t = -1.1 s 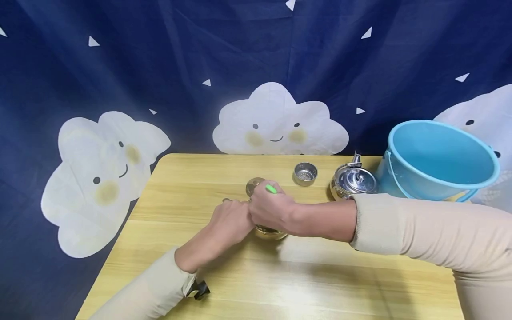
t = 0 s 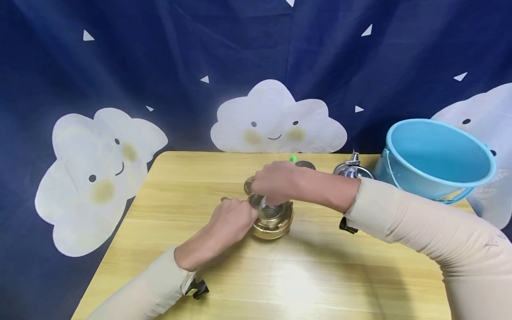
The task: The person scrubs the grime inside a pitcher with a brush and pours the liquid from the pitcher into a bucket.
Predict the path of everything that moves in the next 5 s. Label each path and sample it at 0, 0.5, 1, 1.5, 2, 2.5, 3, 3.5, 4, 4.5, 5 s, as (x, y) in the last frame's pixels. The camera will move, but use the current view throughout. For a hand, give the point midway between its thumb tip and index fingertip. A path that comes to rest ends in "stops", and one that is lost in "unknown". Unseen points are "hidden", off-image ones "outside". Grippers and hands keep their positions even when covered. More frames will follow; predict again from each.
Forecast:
sponge brush with green handle: (273, 190) (283, 195) (286, 195) (292, 191) (299, 189) (302, 185) (307, 184) (314, 180) (322, 174) (329, 168) (328, 167)
right hand: (269, 198) (277, 196) (281, 199) (285, 196) (293, 192) (298, 188) (306, 186) (315, 180) (319, 172) (328, 164) (331, 163)

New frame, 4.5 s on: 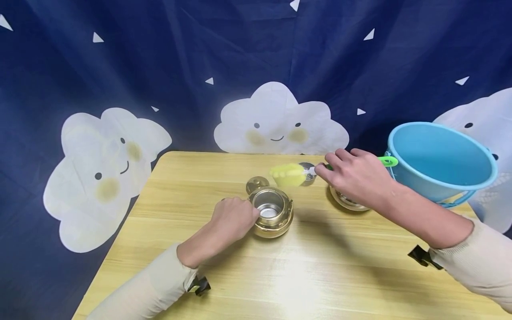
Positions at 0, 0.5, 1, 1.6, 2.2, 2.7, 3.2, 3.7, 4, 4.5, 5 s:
gold teapot: (271, 216) (271, 215) (271, 216) (271, 216) (271, 216) (271, 216) (271, 216) (270, 215) (270, 214) (268, 213) (273, 197)
sponge brush with green handle: (330, 169) (330, 168) (321, 177) (315, 187) (304, 193) (304, 196) (306, 198) (310, 200) stops
left hand: (249, 216) (247, 217) (248, 216) (247, 218) (247, 217) (248, 216) (246, 217) (245, 206) (247, 203) (247, 206) (251, 199)
right hand: (330, 165) (333, 164) (326, 177) (321, 188) (311, 198) (307, 204) (308, 205) (298, 197) (292, 210) (288, 213) (292, 203)

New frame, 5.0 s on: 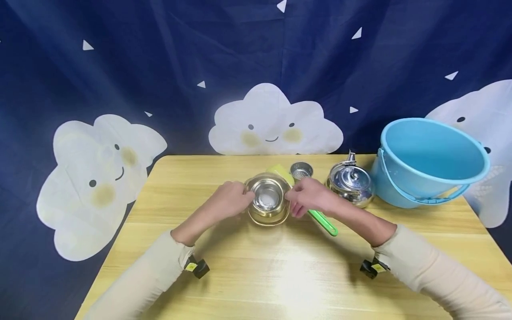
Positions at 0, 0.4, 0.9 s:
gold teapot: (268, 198) (281, 182) (316, 150)
left hand: (247, 201) (260, 182) (291, 145)
right hand: (287, 203) (302, 188) (333, 157)

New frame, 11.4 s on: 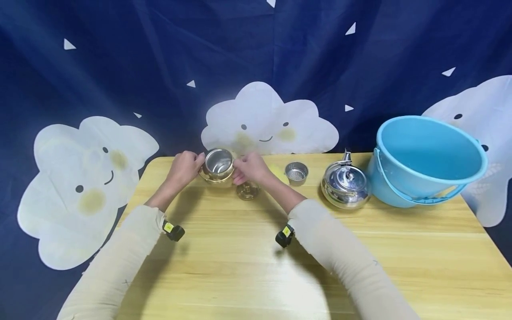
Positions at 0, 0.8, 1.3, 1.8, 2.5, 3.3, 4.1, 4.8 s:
left hand: (198, 163) (194, 164) (193, 161) (198, 152) (232, 146) (285, 149) (331, 159) (336, 167)
right hand: (231, 168) (226, 170) (233, 172) (250, 178) (292, 180) (334, 189) (354, 194) (355, 195)

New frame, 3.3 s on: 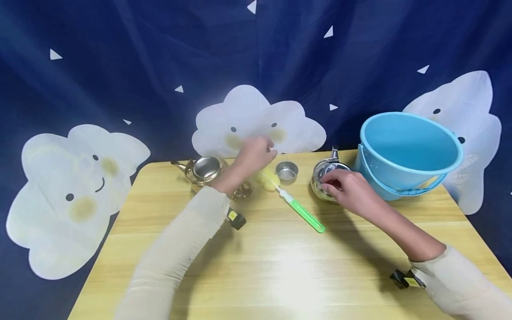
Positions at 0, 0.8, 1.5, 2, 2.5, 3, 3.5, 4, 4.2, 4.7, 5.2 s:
silver teapot: (330, 179) (330, 179) (335, 183) (339, 194) (344, 215) (343, 241) (332, 258) (307, 251) (299, 247) (283, 236) (274, 229)
left hand: (273, 149) (318, 157) (324, 164) (328, 173) (336, 191) (341, 214) (329, 229) (301, 226) (289, 222) (265, 220) (252, 223)
right hand: (322, 185) (341, 190) (342, 191) (347, 204) (353, 230) (355, 260) (337, 267) unknown

